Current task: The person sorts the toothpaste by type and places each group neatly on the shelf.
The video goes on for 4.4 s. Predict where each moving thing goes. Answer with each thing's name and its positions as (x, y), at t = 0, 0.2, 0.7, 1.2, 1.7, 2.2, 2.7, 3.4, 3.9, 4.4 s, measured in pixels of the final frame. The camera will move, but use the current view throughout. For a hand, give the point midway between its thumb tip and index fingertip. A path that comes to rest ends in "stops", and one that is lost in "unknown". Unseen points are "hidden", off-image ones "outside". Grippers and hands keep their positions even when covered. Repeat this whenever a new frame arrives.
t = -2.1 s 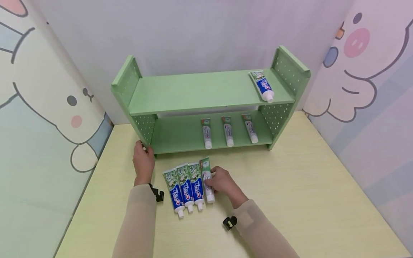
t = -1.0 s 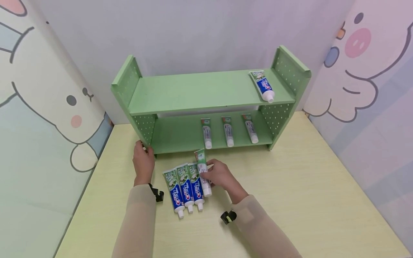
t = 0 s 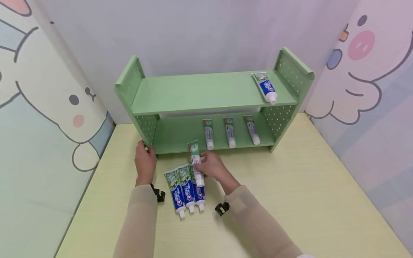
slim white and green toothpaste tube: (197, 163) (195, 162) (191, 155) (187, 149) (186, 143) (185, 140) (186, 139) stops
right hand: (196, 162) (195, 160) (191, 152) (187, 146) (186, 141) (185, 137) stops

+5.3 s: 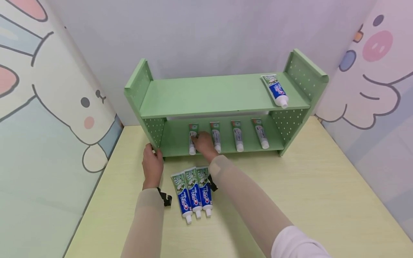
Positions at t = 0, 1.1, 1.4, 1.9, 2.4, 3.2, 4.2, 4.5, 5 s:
right hand: (193, 139) (192, 137) (193, 142) (195, 152) (200, 165) (206, 177) (205, 190) (205, 194) (205, 194)

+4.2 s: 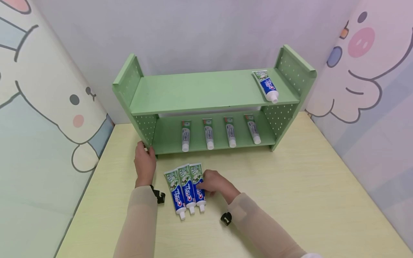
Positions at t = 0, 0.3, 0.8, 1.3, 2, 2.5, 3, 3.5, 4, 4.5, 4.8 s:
blue and green Crest toothpaste tube: (199, 187) (199, 187) (199, 187) (199, 187) (200, 183) (201, 181) (203, 176) (203, 171) (206, 163) (210, 153) (213, 144)
right hand: (199, 187) (198, 190) (199, 190) (199, 190) (201, 182) (201, 180) (202, 174) (203, 168) (206, 161) (211, 151) (215, 142)

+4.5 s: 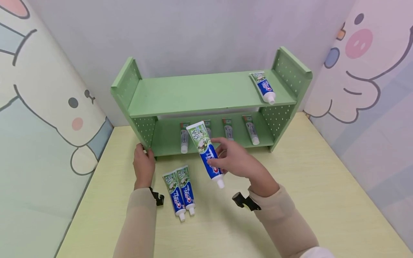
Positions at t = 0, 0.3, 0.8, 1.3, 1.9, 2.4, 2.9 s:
blue and green Crest toothpaste tube: (207, 154) (211, 145) (220, 125) (227, 110) (233, 96) (235, 90) (235, 90)
right hand: (208, 152) (213, 143) (222, 122) (230, 104) (237, 91) (239, 85) (239, 84)

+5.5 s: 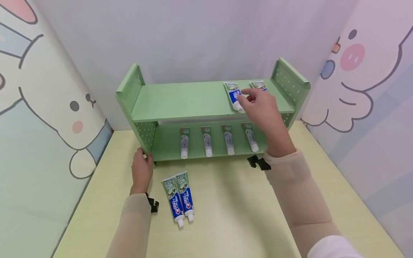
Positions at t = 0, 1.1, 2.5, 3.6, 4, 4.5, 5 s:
right hand: (240, 92) (217, 141) (203, 164) (198, 177) (196, 181) (194, 187) (192, 191)

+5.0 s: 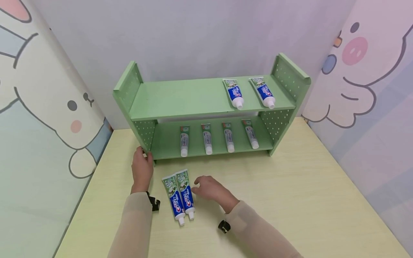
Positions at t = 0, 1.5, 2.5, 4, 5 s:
blue and green Crest toothpaste tube: (186, 193) (185, 193) (185, 194) (188, 189) (187, 185)
right hand: (192, 190) (187, 203) (186, 203) (187, 193) (187, 189)

